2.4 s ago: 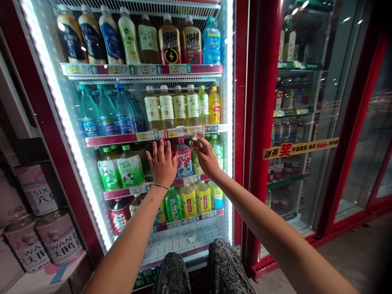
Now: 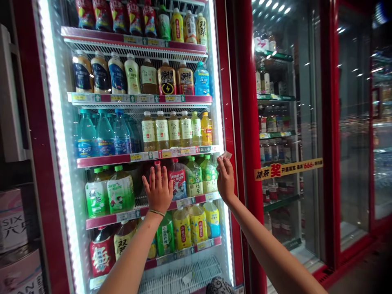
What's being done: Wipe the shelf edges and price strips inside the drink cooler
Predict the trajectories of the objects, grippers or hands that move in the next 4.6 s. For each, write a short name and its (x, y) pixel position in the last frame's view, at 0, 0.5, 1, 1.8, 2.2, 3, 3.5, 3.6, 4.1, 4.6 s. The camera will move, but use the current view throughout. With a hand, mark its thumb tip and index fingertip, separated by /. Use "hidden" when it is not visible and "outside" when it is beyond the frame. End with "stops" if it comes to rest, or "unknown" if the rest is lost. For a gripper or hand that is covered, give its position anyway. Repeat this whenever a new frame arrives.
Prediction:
small crumpled white wipe: (225, 156) (221, 162) (212, 163) (187, 171) (183, 180) (181, 178) (172, 178) (166, 184) (162, 187) (161, 173)
left hand: (171, 180)/(165, 166) (171, 181)/(165, 167) (171, 181)/(165, 167) (163, 189)/(164, 177) (163, 191)/(164, 179) (162, 192)/(164, 180) (149, 197)/(149, 185) (149, 197)/(149, 185) (140, 198)/(139, 185) (129, 207)/(125, 192)
right hand: (220, 172)/(215, 160) (222, 174)/(218, 162) (213, 179)/(207, 168) (188, 188)/(181, 178) (182, 192)/(177, 183) (181, 189)/(175, 180) (173, 190)/(167, 179) (168, 193)/(161, 184) (164, 194)/(155, 186) (161, 192)/(147, 184)

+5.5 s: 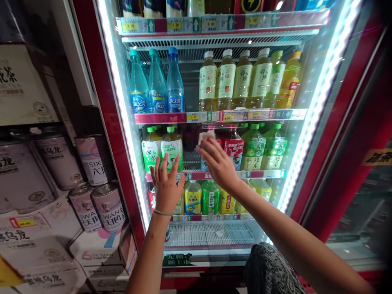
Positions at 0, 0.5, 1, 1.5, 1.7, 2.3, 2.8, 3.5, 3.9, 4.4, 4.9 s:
small crumpled white wipe: (206, 138) (194, 151) (186, 156) (187, 151) (175, 155) (178, 156) (176, 143) (165, 137) (144, 138) (132, 136) (138, 163)
left hand: (183, 173)/(180, 157) (180, 176)/(179, 161) (172, 179)/(169, 164) (170, 179)/(167, 164) (171, 179)/(167, 164) (169, 180)/(166, 164) (165, 179)/(157, 163) (156, 180)/(143, 162) (149, 180)/(135, 163) (141, 184)/(129, 168) (136, 183)/(129, 168)
right hand: (210, 160)/(199, 149) (203, 170)/(190, 160) (192, 175)/(179, 166) (188, 173)/(175, 162) (184, 174)/(170, 165) (182, 174)/(170, 166) (178, 166)/(166, 158) (165, 161)/(156, 155) (151, 162)/(141, 156) (140, 160)/(123, 153) (151, 175)/(136, 170)

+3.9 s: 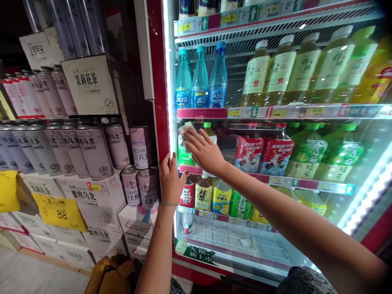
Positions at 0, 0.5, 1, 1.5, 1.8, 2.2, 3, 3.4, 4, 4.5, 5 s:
small crumpled white wipe: (186, 130) (176, 127) (178, 153) (218, 141) (225, 142) (249, 143) (283, 156) (303, 162) (309, 173) (355, 155) (332, 144)
left hand: (185, 170)/(176, 152) (177, 173)/(170, 157) (174, 171)/(170, 157) (192, 172)/(189, 157) (202, 174)/(203, 158) (216, 181)/(219, 164) (256, 169)/(264, 152) (294, 142)/(310, 132) (290, 149)/(308, 136) (291, 150)/(312, 137) (290, 150)/(313, 136)
right hand: (191, 153)/(182, 147) (180, 150)/(168, 142) (188, 166)/(176, 159) (219, 165)/(207, 156) (225, 167)/(212, 158) (244, 169)/(235, 155) (289, 176)/(279, 163) (306, 170)/(299, 159) (311, 172)/(311, 166) (336, 173)/(326, 165) (326, 167)/(325, 149)

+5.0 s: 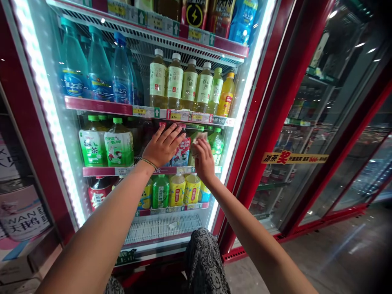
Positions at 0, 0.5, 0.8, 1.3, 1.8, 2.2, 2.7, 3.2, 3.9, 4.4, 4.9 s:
small crumpled white wipe: (198, 141) (208, 152) (226, 148) (227, 157) (210, 156) (212, 155) (209, 158) (221, 162) (216, 171) (232, 167) (228, 172)
left hand: (176, 146)/(187, 136) (176, 147)/(187, 136) (175, 146)/(187, 136) (175, 146)/(187, 136) (175, 146)/(187, 136) (175, 146)/(186, 136) (175, 147)/(186, 137) (176, 147)/(186, 136) (184, 166)/(194, 156) (200, 179)/(205, 168) (202, 179)/(206, 168)
right hand: (198, 157)/(194, 145) (206, 163)/(203, 152) (217, 160)/(220, 147) (219, 166)/(223, 152) (211, 167)/(209, 154) (211, 166)/(210, 153) (210, 170)/(211, 156) (218, 172)/(221, 159) (218, 176)/(219, 167) (226, 174)/(225, 170) (228, 175)/(227, 170)

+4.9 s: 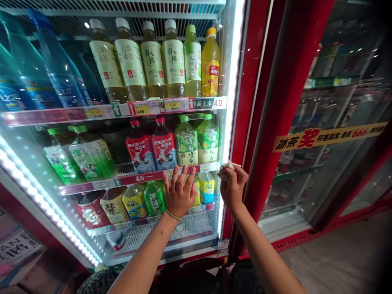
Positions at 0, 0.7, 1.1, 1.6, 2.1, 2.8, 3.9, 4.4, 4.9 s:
small crumpled white wipe: (226, 170) (232, 170) (227, 170) (219, 166) (236, 168) (224, 165) (193, 174) (197, 170) (185, 177)
left hand: (193, 183)/(195, 170) (193, 186)/(196, 174) (192, 187)/(195, 174) (192, 188)/(194, 175) (191, 190)/(193, 176) (191, 191)/(192, 178) (169, 191)/(172, 180) (154, 190)/(158, 181) (154, 191)/(159, 182)
right hand: (227, 174)/(225, 168) (225, 179)/(224, 171) (222, 178)/(220, 170) (217, 177)/(214, 168) (224, 178)/(225, 168) (214, 177)/(212, 167) (198, 183)/(192, 174) (194, 183)/(187, 176) (189, 187)/(183, 180)

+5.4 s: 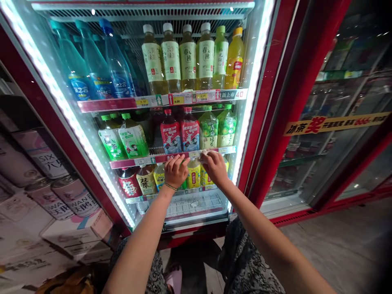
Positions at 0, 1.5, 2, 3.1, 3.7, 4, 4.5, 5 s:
small crumpled white wipe: (204, 154) (199, 151) (197, 153) (193, 156) (182, 158) (177, 159) (173, 159) (170, 158)
left hand: (184, 166)/(189, 159) (175, 163)/(181, 159) (175, 162)/(181, 159) (175, 163)/(181, 159) (160, 163)/(165, 159) (155, 164)/(159, 161) stops
right hand: (204, 160)/(202, 156) (197, 162)/(192, 156) (196, 164)/(191, 158) (196, 163)/(191, 157) (189, 163)/(183, 156) (183, 164)/(178, 158) (180, 164)/(173, 158) (178, 164)/(172, 157)

